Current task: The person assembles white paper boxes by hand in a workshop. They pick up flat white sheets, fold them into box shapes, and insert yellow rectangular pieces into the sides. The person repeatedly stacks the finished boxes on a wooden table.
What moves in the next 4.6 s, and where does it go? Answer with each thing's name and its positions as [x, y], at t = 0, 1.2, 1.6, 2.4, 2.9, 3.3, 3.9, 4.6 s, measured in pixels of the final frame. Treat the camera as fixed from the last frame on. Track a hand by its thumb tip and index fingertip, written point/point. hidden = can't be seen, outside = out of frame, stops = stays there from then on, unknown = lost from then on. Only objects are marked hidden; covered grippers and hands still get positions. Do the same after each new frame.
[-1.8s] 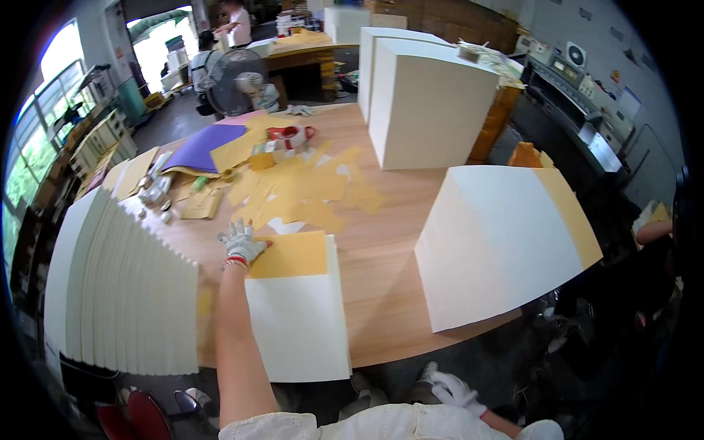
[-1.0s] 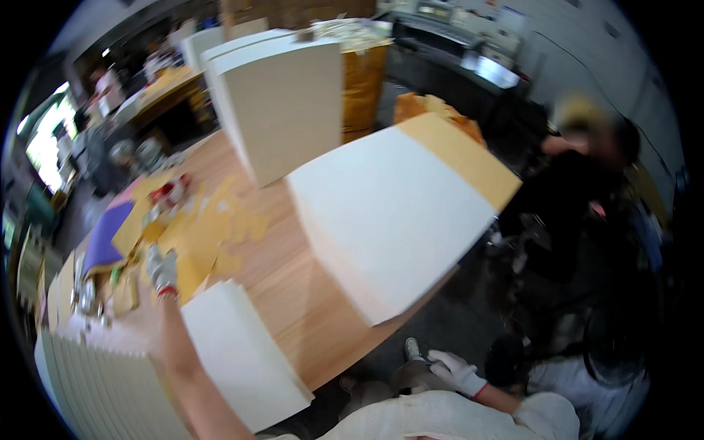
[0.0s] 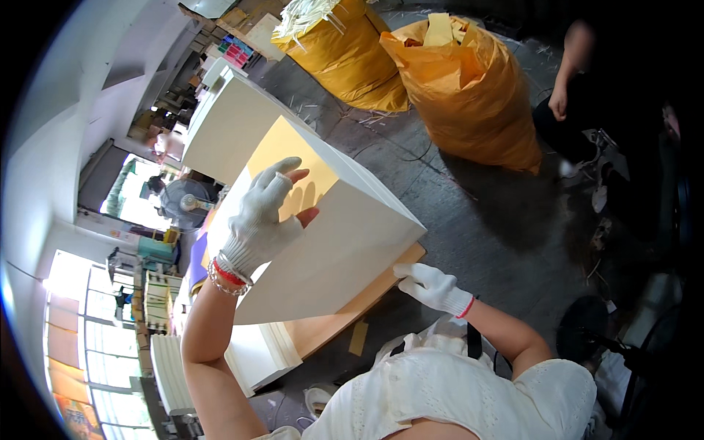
yellow paper sheet: [288, 159] [288, 159] [279, 147] hidden hidden hidden hidden [253, 150]
bundle of white sheets: [253, 198] [253, 198] [251, 185] [245, 210] [192, 209] [180, 226] [231, 223] [239, 220]
left hand: [307, 216]/[297, 183] [317, 217]/[322, 192] [316, 212]/[314, 186] [220, 172]/[207, 149] [99, 197]/[100, 190] [77, 235]/[75, 226] [116, 179]/[111, 175] [283, 166]/[286, 144]
right hand: [402, 286]/[396, 271] [428, 282]/[424, 271] [431, 281]/[427, 269] [369, 181]/[349, 151] [335, 189]/[313, 172] [342, 192]/[315, 179] [244, 261]/[233, 242] [294, 268]/[286, 253]

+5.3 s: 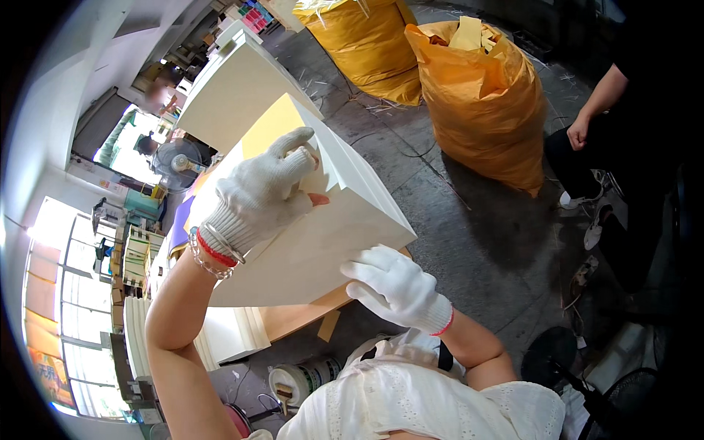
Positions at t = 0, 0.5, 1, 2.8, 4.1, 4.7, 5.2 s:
yellow paper sheet: [272, 130] [272, 131] [267, 138] hidden [133, 263] [215, 274] [211, 282]
bundle of white sheets: [231, 181] [227, 190] [224, 212] [144, 252] [151, 300] [229, 311] [228, 318]
left hand: [315, 201]/[296, 174] [298, 189]/[296, 128] [286, 202]/[278, 163] [92, 278]/[88, 265] [130, 318]/[121, 324] [217, 343]/[214, 336] [234, 360]/[225, 351]
right hand: [354, 289]/[349, 270] [322, 221]/[316, 192] [307, 182]/[295, 193] [227, 305]/[206, 299] [218, 319]/[216, 291] [244, 322]/[248, 305] [260, 349]/[247, 331]

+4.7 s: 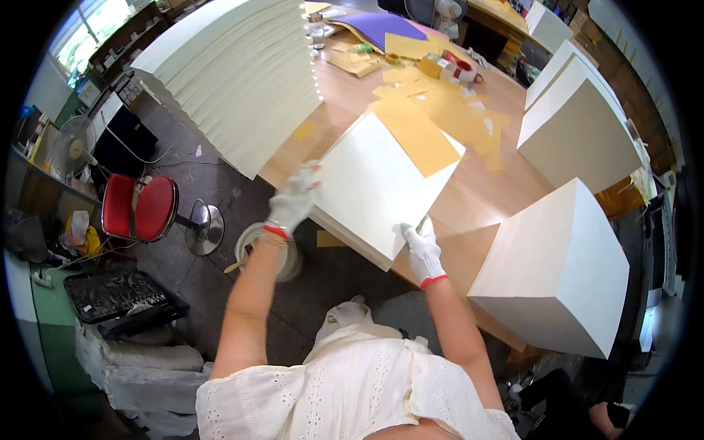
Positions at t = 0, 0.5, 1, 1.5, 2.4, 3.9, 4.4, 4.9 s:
yellow paper sheet: [415, 134] [409, 135] [407, 134] [405, 134] [393, 122] hidden hidden hidden
bundle of white sheets: [385, 181] [373, 184] [372, 182] [398, 194] stops
bundle of white sheets: [594, 264] [594, 264] [594, 264] [594, 264] [594, 264] [611, 285] stops
left hand: [324, 184]/[325, 169] [295, 209]/[300, 190] [288, 203]/[299, 193] [376, 168]/[376, 145] [368, 82]/[364, 84] [596, 333]/[606, 327] stops
right hand: [403, 226]/[415, 213] [380, 267]/[396, 239] [381, 267]/[396, 241] [392, 295]/[413, 268] [417, 351]/[439, 340] [484, 363]/[495, 347] [488, 366]/[496, 349] [492, 368]/[502, 353]

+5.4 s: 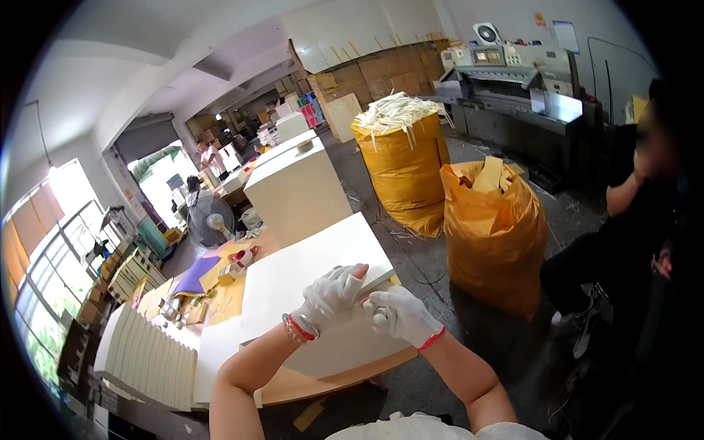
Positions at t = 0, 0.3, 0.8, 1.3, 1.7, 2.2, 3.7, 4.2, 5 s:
bundle of white sheets: [308, 269] [303, 271] [201, 243] [164, 282] [210, 321] [228, 361] [230, 363] [237, 373] [237, 373]
left hand: [360, 294]/[363, 262] [346, 292]/[347, 266] [173, 245]/[165, 243] [133, 280]/[130, 277] [195, 320]/[172, 305] [201, 402]/[199, 393] [200, 404]/[200, 397] [189, 394]/[186, 382] [360, 299]/[359, 284]
right hand: [376, 292]/[364, 288] [380, 278]/[370, 281] [261, 345]/[253, 323] [233, 356]/[228, 325] [254, 362]/[249, 358] [235, 393]/[241, 378] [244, 401]/[239, 394] [250, 413]/[245, 400] [366, 381]/[366, 370]

